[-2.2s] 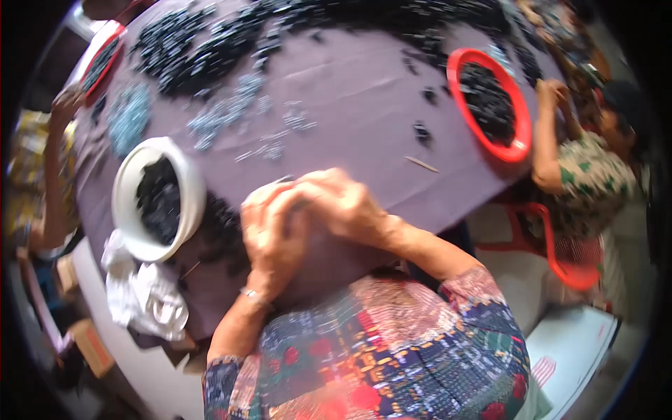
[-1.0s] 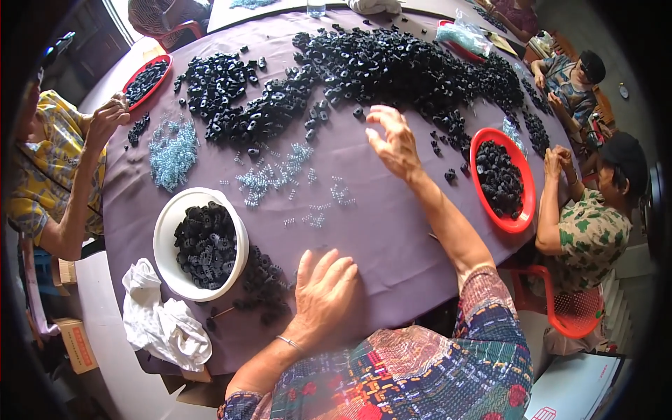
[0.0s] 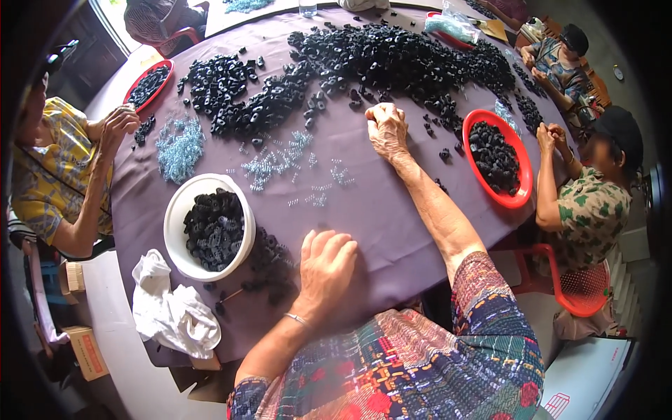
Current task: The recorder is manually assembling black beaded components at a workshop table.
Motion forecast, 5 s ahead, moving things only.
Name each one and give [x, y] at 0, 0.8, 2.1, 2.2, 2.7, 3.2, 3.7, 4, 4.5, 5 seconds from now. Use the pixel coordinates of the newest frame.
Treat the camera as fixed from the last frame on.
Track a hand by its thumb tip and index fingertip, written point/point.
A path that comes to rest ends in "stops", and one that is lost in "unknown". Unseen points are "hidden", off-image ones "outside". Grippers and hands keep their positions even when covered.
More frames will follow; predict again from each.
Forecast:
handful of black plastic parts: [385, 122] [381, 194] stops
left hand: [351, 258]/[353, 245] [336, 254]/[336, 245] [364, 275]/[364, 265] [366, 275]/[366, 267] [372, 292]/[371, 286] [376, 296]/[375, 288] [381, 294]/[376, 289] [378, 291]/[376, 285] [378, 294]/[376, 290] [375, 287]/[375, 281]
right hand: [366, 124]/[365, 117] [367, 241]/[354, 226] [332, 226]/[323, 205] [330, 232]/[323, 215] [350, 210]/[345, 198] [365, 194]/[363, 184] [339, 213]/[336, 202] [349, 214]/[348, 210] [368, 188]/[366, 183] [378, 211]/[372, 203]

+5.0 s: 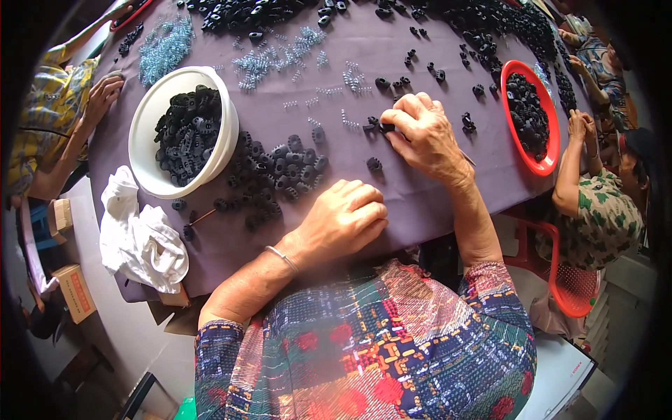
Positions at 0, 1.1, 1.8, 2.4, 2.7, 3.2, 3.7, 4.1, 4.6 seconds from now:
black oval plastic housing: hidden [369, 178] [378, 189] [361, 168] stops
small metal spring: [353, 124] [353, 124] [353, 124] [363, 142] [368, 159] [366, 166] [360, 167] [362, 169] hidden
left hand: [378, 222]/[380, 215] [367, 187]/[367, 178] [375, 197]/[376, 187] [359, 179]/[360, 167] stops
right hand: [394, 133]/[389, 121] [380, 189]/[377, 171] [371, 127]/[369, 118] [379, 143]/[373, 136] [380, 162]/[378, 150] [380, 166]/[377, 159] [376, 168]/[370, 158] [374, 169]/[369, 160] [371, 173]/[361, 157]

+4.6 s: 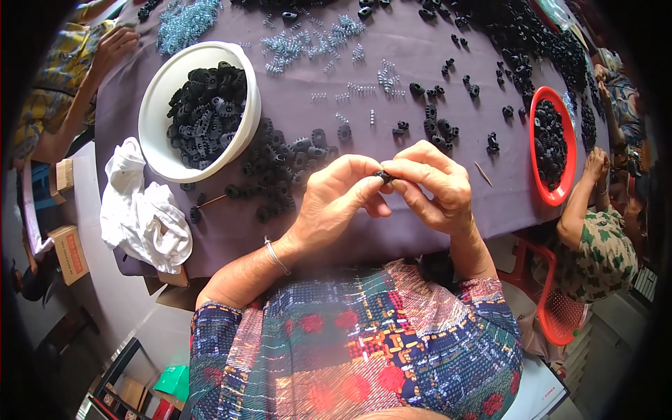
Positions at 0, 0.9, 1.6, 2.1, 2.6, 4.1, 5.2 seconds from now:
black plastic plunger: hidden [402, 128] [405, 122] [399, 174] [403, 181] [395, 175] [391, 172]
black plastic plunger: hidden [430, 127] [390, 142] stops
right hand: [395, 181]/[388, 164] [436, 138]/[431, 125] [410, 129]/[410, 119] [407, 180]/[404, 169] [407, 188]/[406, 173] [402, 178]/[397, 169] [396, 174]/[392, 167]

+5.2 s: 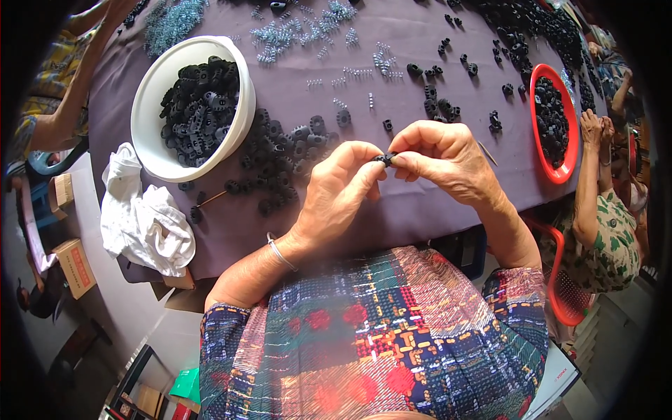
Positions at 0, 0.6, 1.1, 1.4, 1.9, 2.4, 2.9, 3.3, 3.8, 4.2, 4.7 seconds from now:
left hand: [378, 165]/[381, 160] [376, 167]/[375, 160] [379, 165]/[380, 159] [370, 157]/[376, 152] [371, 160]/[375, 160] [376, 167]/[377, 167] [379, 172]/[381, 172] [379, 174]/[380, 175] [377, 172]/[380, 170] [378, 170]/[381, 168] [377, 168]/[386, 163]
right hand: [396, 159]/[391, 152] [390, 160]/[391, 157] [397, 162]/[394, 150] [384, 178]/[392, 134] [377, 177]/[389, 150] [381, 181]/[393, 163] [377, 184]/[393, 167] [374, 189]/[391, 169] [377, 183]/[384, 150] [377, 185]/[383, 152] [397, 174]/[390, 154]

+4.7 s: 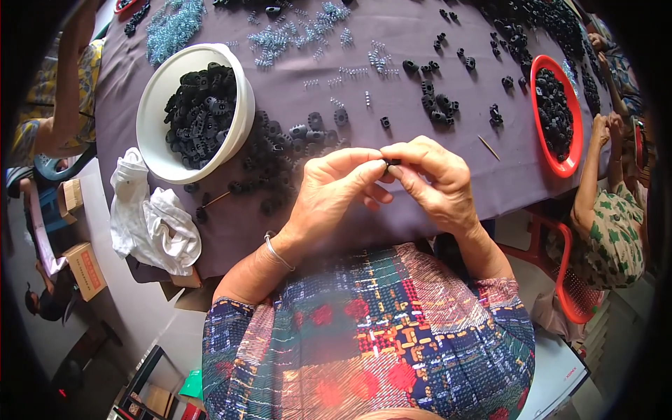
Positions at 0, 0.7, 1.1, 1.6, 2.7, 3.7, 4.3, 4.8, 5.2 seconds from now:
black oval plastic housing: [387, 165] [383, 184] [391, 192] [397, 199] [384, 191] [378, 182] [380, 178] stops
black plastic plunger: [395, 162] [401, 181] [408, 191] [409, 198] [393, 187] [385, 181] [386, 174] [384, 165] [382, 166]
left hand: [376, 165]/[385, 160] [374, 188]/[381, 179] [381, 195]/[388, 183] [389, 206]/[394, 193] [378, 198]/[380, 187] [376, 187]/[377, 180] [375, 182]/[376, 174] [368, 176]/[373, 167] [368, 177]/[372, 170]
right hand: [396, 170]/[388, 150] [409, 181]/[403, 170] [415, 192]/[413, 177] [413, 203]/[411, 193] [398, 189]/[394, 182] [393, 183]/[390, 177] [391, 180]/[386, 165] [379, 188]/[389, 151] [378, 188]/[385, 155]

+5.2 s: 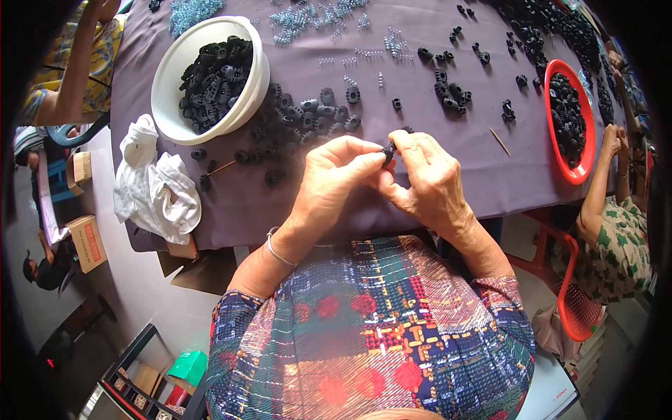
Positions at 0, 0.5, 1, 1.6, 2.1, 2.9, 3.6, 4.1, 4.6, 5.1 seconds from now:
black oval plastic housing: [387, 154] [390, 159] [388, 161] [382, 157] [387, 161] [247, 87] hidden hidden hidden hidden
black plastic plunger: [392, 147] [393, 154] [391, 152] [388, 150] [390, 157] [250, 82] hidden hidden hidden hidden
black oval plastic housing: hidden [354, 94] [354, 94] [354, 94] [354, 94] [354, 94] hidden hidden hidden [382, 168]
small metal spring: [380, 80] [380, 80] [380, 80] [380, 80] [380, 80] [380, 80] [380, 80] [380, 80] [380, 80] [392, 117]
left hand: [376, 155]/[381, 150] [381, 160]/[383, 158] [382, 163]/[385, 161] [375, 158]/[379, 153] [380, 163]/[382, 158] [240, 102]/[233, 90] [354, 97]/[340, 87] [370, 121]/[366, 105] [370, 172]/[371, 157] [381, 177]/[383, 162]
right hand: [386, 171]/[395, 136] [382, 170]/[396, 141] [378, 172]/[394, 150] [405, 167]/[403, 137] [381, 176]/[392, 142] [414, 161]/[406, 140] [405, 161]/[398, 146] [403, 166]/[398, 149] [404, 104]/[403, 94] [382, 82]/[389, 77]

